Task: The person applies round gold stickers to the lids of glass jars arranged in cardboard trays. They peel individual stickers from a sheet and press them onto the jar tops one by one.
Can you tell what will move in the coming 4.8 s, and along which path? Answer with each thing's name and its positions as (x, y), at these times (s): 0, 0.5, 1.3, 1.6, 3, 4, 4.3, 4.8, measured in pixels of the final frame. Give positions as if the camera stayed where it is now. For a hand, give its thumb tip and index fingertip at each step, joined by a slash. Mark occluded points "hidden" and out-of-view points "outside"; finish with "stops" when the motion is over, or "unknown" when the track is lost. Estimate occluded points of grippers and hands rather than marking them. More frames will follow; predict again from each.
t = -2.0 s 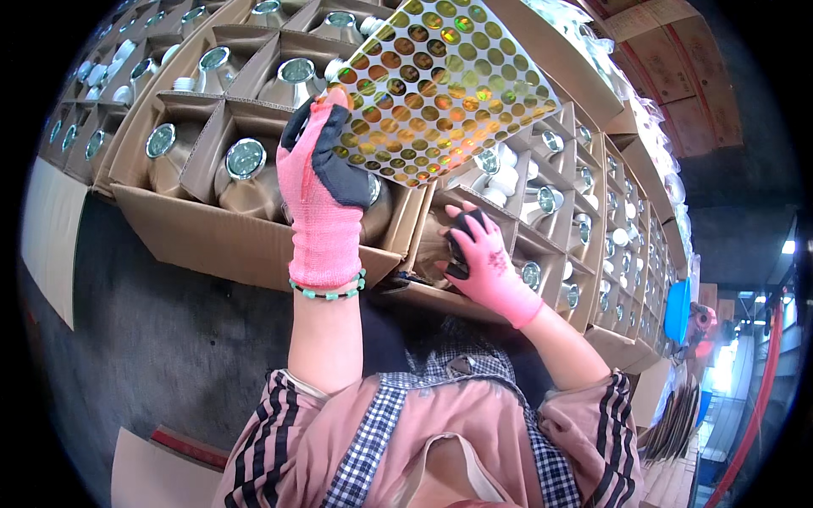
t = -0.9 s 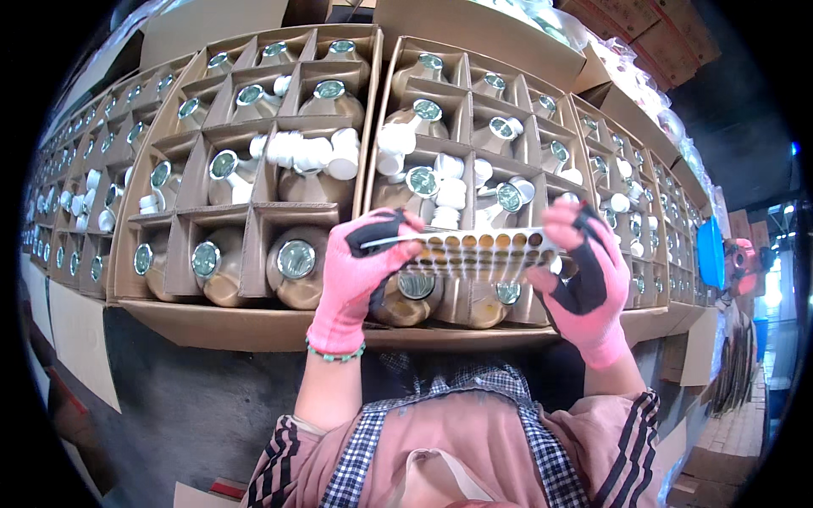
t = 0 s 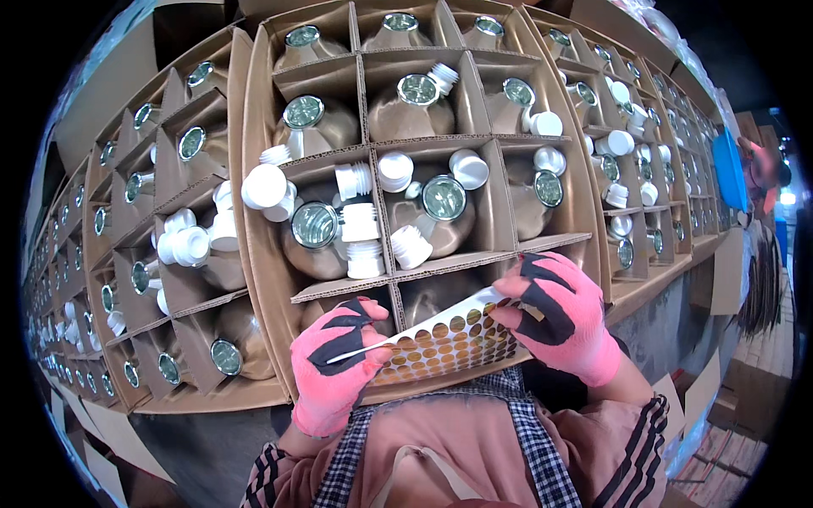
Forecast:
sheet of round gold stickers: (447, 340) (444, 356) (432, 373) (425, 369) (423, 370) (444, 394) (440, 405) (434, 390)
left hand: (394, 358)/(382, 342) (390, 366)/(386, 352) (376, 366)/(375, 355) (370, 364)/(368, 349) (370, 403)/(366, 376) (388, 395)/(391, 377) (390, 395)/(393, 376) (373, 381)/(375, 364)
right hand: (501, 309)/(505, 288) (516, 342)/(512, 335) (529, 208)/(528, 191) (557, 217)/(569, 193) (486, 389)/(483, 383) (478, 243)/(478, 234) (453, 220)/(445, 217) (517, 301)/(521, 261)

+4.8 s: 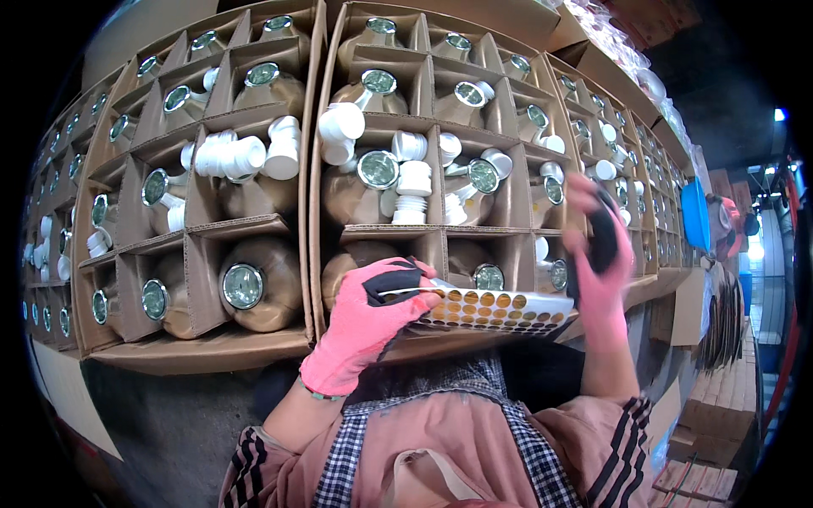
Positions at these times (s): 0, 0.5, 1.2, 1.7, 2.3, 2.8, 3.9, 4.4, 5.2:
sheet of round gold stickers: (493, 311) (481, 298) (487, 297) (470, 298) (485, 312) (502, 360) (489, 378) (471, 310) (483, 319)
left hand: (434, 303)/(435, 289) (441, 331)/(446, 305) (439, 324)/(443, 299) (431, 303)/(428, 287) (438, 313)/(437, 296) (432, 380)/(437, 355) (449, 367)/(452, 345) (432, 339)/(442, 318) (442, 337)/(445, 316)
right hand: (562, 232)/(569, 199) (530, 317)/(538, 293) (541, 321)/(544, 312) (529, 316)/(532, 308) (548, 305)/(558, 295) (462, 134)/(458, 121) (381, 182)/(380, 156) (510, 318)/(516, 289) (533, 326)/(533, 312)

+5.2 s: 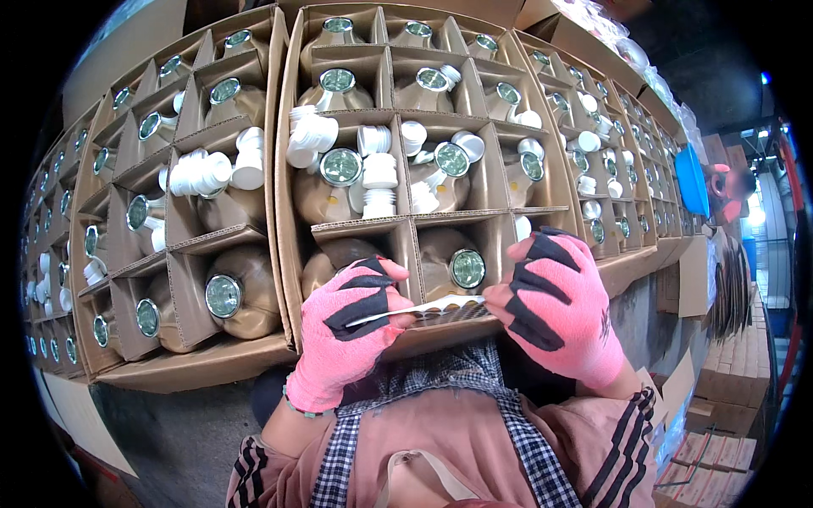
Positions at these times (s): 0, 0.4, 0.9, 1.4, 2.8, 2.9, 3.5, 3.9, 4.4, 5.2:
sheet of round gold stickers: (447, 309) (442, 304) (446, 302) (458, 287) (427, 311) (424, 312) (421, 304) (458, 291) (460, 290) (429, 302)
left hand: (407, 331)/(407, 309) (412, 323)/(407, 306) (399, 307)/(395, 293) (404, 285)/(399, 277) (404, 321)/(407, 299) (403, 321)/(407, 299) (402, 310)/(399, 291) (406, 294)/(406, 279) (408, 288)/(407, 273) (405, 307)/(408, 285)
right hand: (505, 312)/(499, 297) (501, 308)/(493, 293) (523, 284)/(531, 282) (497, 117)/(496, 105) (482, 301)/(487, 279) (481, 302)/(487, 279) (489, 313)/(474, 296) (447, 105)/(451, 93) (434, 94)/(421, 77) (454, 292)/(462, 265)

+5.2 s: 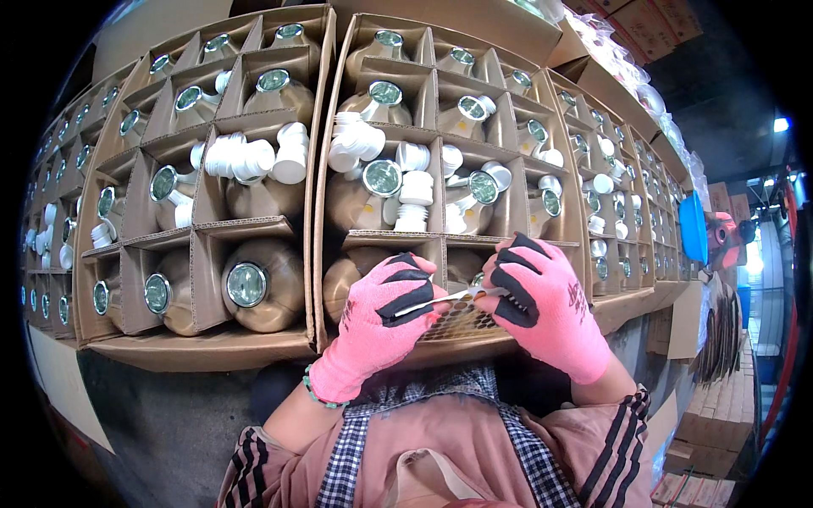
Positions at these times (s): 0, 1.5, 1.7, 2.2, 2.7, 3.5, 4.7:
sheet of round gold stickers: (460, 315) (474, 311) (468, 311) (467, 304) (444, 307) (444, 314) (464, 279)
left hand: (435, 317)/(442, 297) (434, 288)/(431, 282) (440, 279)/(436, 273) (434, 271)/(433, 266) (430, 290)/(426, 277) (435, 297)/(429, 289) (424, 261)/(422, 256)
right hand: (484, 308)/(495, 285) (455, 118)/(460, 104) (401, 110)/(399, 97) (388, 110)/(377, 97) (468, 291)/(480, 260) (489, 310)/(476, 291) (512, 98)/(515, 86)

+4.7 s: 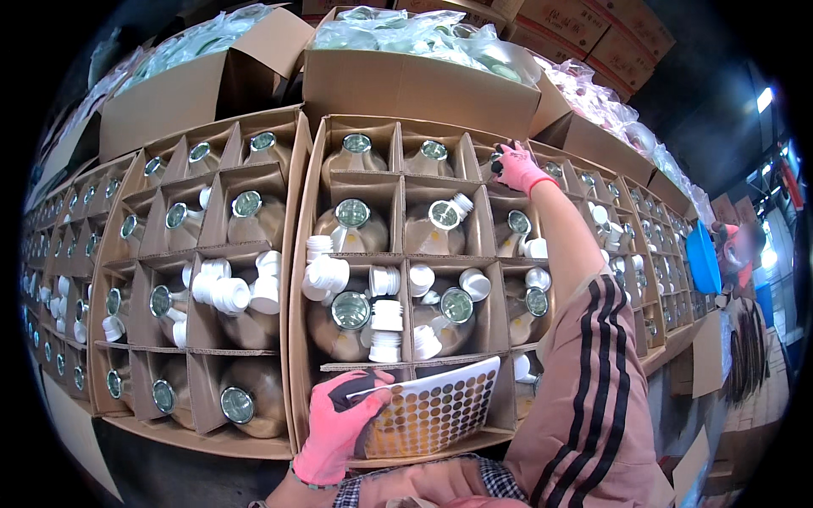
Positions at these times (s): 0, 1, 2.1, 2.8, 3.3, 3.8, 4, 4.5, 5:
sheet of round gold stickers: (429, 409) (409, 424) (425, 399) (424, 400) (388, 413) (369, 442) (369, 444) (390, 383) (396, 369)
left hand: (388, 396)/(388, 388) (389, 399)/(388, 387) (374, 382)/(379, 373) (384, 380)/(387, 372) (372, 388)/(376, 378) (340, 413)/(354, 394) (338, 415)/(357, 398) (336, 379)/(355, 381) (339, 369)/(359, 370)
right hand: (495, 181)/(497, 166) (429, 402)/(424, 369) (455, 156)/(459, 148) (437, 158)/(433, 144) (395, 397)/(390, 363) (377, 414)/(348, 408) (391, 419)/(354, 415) (365, 262)/(354, 255) (363, 154)/(369, 142)

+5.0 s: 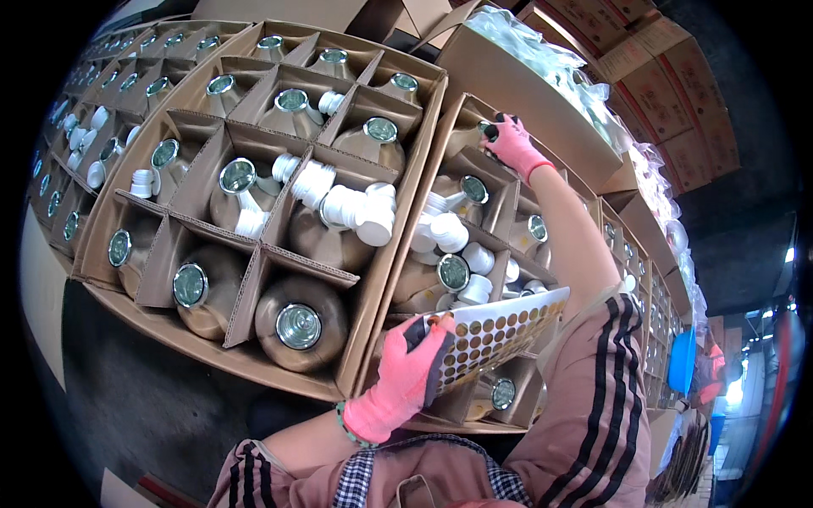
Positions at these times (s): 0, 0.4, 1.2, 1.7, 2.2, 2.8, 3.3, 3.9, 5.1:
sheet of round gold stickers: (498, 337) (483, 341) (494, 406) (491, 392) (469, 397) (468, 421) (471, 434) (372, 486) (154, 349)
cardboard box flap: hidden hidden hidden hidden (37, 313) (37, 313) (37, 313) (37, 313) (53, 245)
left hand: (445, 321)/(454, 328) (439, 327)/(447, 328) (443, 361)/(447, 352) (434, 344)/(437, 342) outside/(226, 504) outside outside (93, 381)/(89, 380) (78, 281)/(70, 259)
right hand: (480, 143)/(488, 135) (477, 147)/(476, 130) (549, 385)/(543, 370) (568, 421)/(544, 385) (503, 417)/(513, 391) (500, 431)/(504, 406) (512, 429)/(508, 405) (391, 427)/(381, 411) (201, 378)/(229, 356)

